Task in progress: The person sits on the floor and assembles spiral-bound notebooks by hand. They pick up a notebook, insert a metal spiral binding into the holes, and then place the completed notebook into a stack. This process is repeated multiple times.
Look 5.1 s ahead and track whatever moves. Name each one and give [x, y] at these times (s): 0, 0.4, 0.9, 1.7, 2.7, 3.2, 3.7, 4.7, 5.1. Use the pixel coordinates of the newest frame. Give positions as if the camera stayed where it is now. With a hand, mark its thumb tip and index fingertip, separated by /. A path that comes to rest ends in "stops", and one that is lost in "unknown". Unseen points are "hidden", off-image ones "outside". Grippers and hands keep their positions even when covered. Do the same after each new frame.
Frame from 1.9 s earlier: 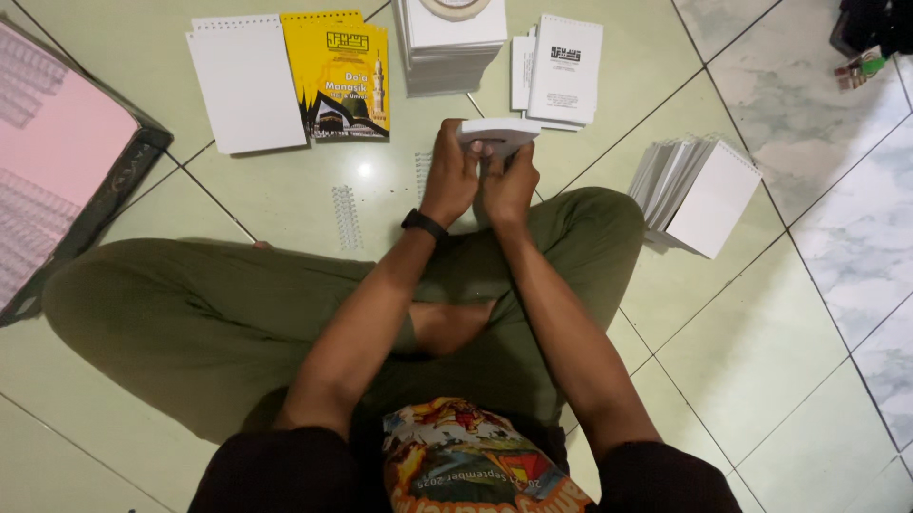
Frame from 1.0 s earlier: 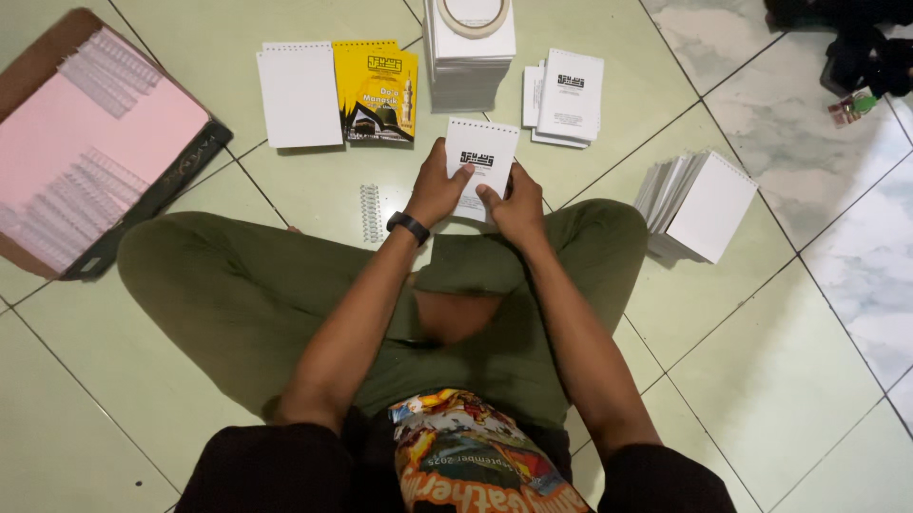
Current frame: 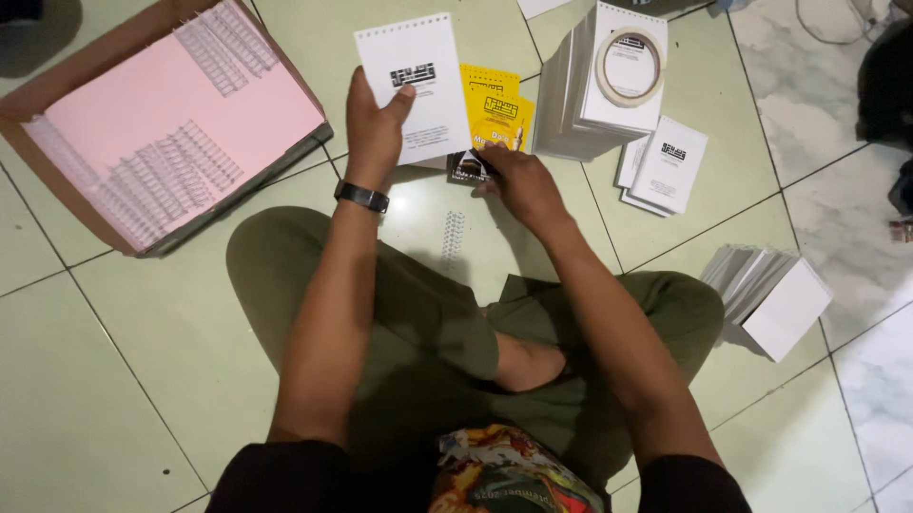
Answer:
stack of punched white notebook pages: [415, 88] [421, 118] [431, 157] [344, 96] [432, 131] [589, 169] [595, 177] stops
yellow printed notebook cover: [494, 133] [497, 135] [449, 124] [328, 71] [413, 65] hidden hidden hidden hidden
blank white punched back cover: [404, 96] [404, 96] [404, 96] [424, 92] [436, 124] [578, 170] [577, 181] stops
left hand: [410, 95]/[396, 76] [414, 120]/[408, 99] [442, 141]/[436, 115] [308, 75]/[296, 63] [414, 107]/[402, 97] [581, 179]/[561, 145] [581, 185]/[577, 156] [582, 181]/[578, 157] [576, 189]/[573, 159]
right hand: [479, 201]/[477, 158] [495, 168]/[494, 154] [485, 188]/[459, 171] [411, 179]/[406, 127] [476, 197]/[446, 166] [587, 202]/[600, 179] [592, 202]/[593, 198] [596, 200]/[604, 188] [595, 205]/[597, 199]

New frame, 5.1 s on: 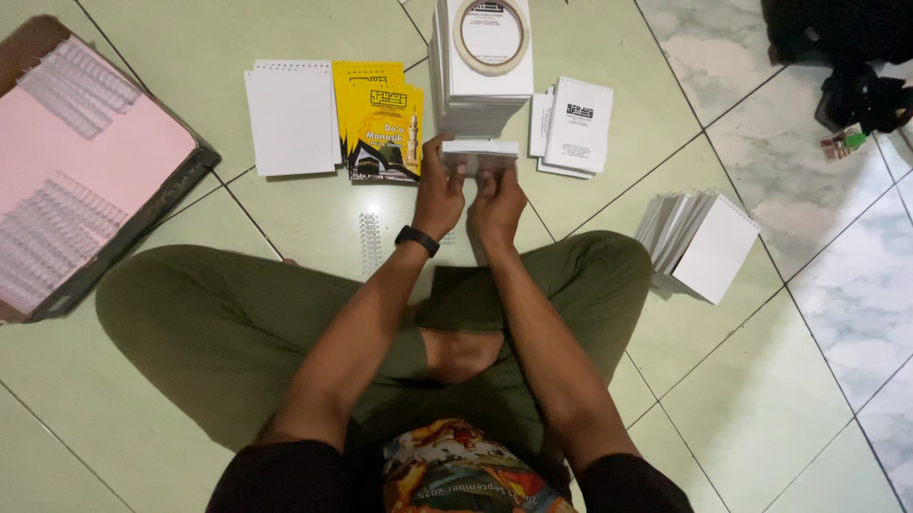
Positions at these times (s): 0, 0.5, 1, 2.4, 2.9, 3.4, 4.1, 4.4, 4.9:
stack of punched white notebook pages: [479, 154] [484, 153] [480, 179] [362, 133] [396, 157] [436, 201] [448, 231] [448, 235] [449, 250]
blank white punched back cover: [479, 160] [484, 159] [480, 179] [362, 133] [396, 157] [436, 201] [448, 231] [448, 235] [449, 250]
metal spiral binding: hidden hidden hidden [471, 193] [477, 180] [534, 174] [487, 191] [486, 195] [490, 219]
left hand: [463, 167]/[453, 137] [464, 166]/[461, 154] [474, 197]/[459, 173] [357, 141]/[311, 124] [399, 163]/[359, 133] [429, 208]/[427, 188] [447, 234]/[441, 218] [446, 241]/[442, 203] [447, 251]/[456, 215]
right hand: [494, 179]/[495, 173] [499, 180]/[497, 178] [488, 220]/[493, 212] [460, 235]/[494, 187] [480, 204]/[489, 186] [524, 185]/[532, 151] [468, 196]/[478, 180] [470, 205]/[484, 187] [475, 223]/[476, 199]

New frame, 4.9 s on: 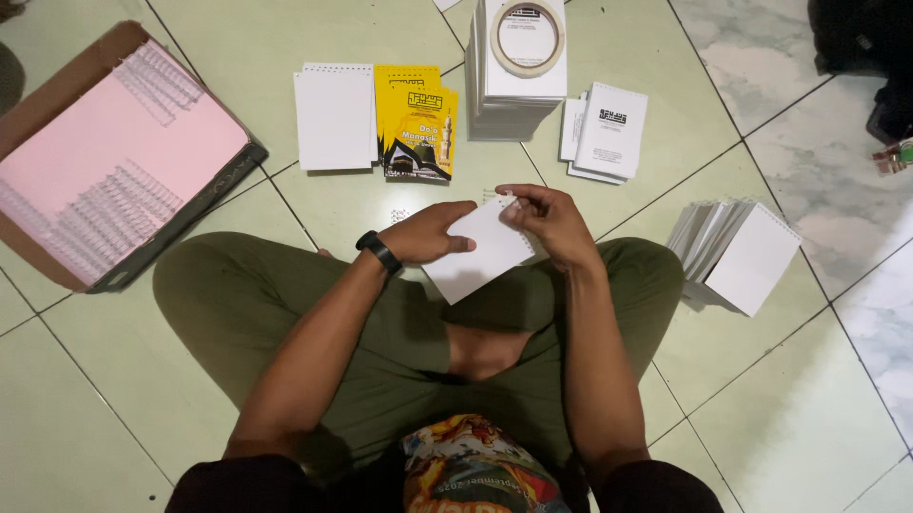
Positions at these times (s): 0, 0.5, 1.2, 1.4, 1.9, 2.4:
stack of punched white notebook pages: [478, 249] [474, 254] [468, 246] [467, 245] [468, 244] [465, 236]
blank white punched back cover: [478, 249] [474, 254] [468, 246] [467, 245] [468, 244] [465, 236]
metal spiral binding: [519, 221] [520, 230] [508, 207] [507, 204] [518, 206] [515, 202]
left hand: [476, 251]/[485, 216] [477, 254]/[487, 217] [469, 246]/[481, 208] [472, 247]/[483, 209] [481, 246]/[479, 203] [486, 242]/[477, 199]
right hand: [504, 223]/[506, 200] [495, 212]/[496, 210] [498, 205]/[498, 214] [494, 207]/[500, 213] [504, 211]/[509, 221] [498, 208]/[507, 211]

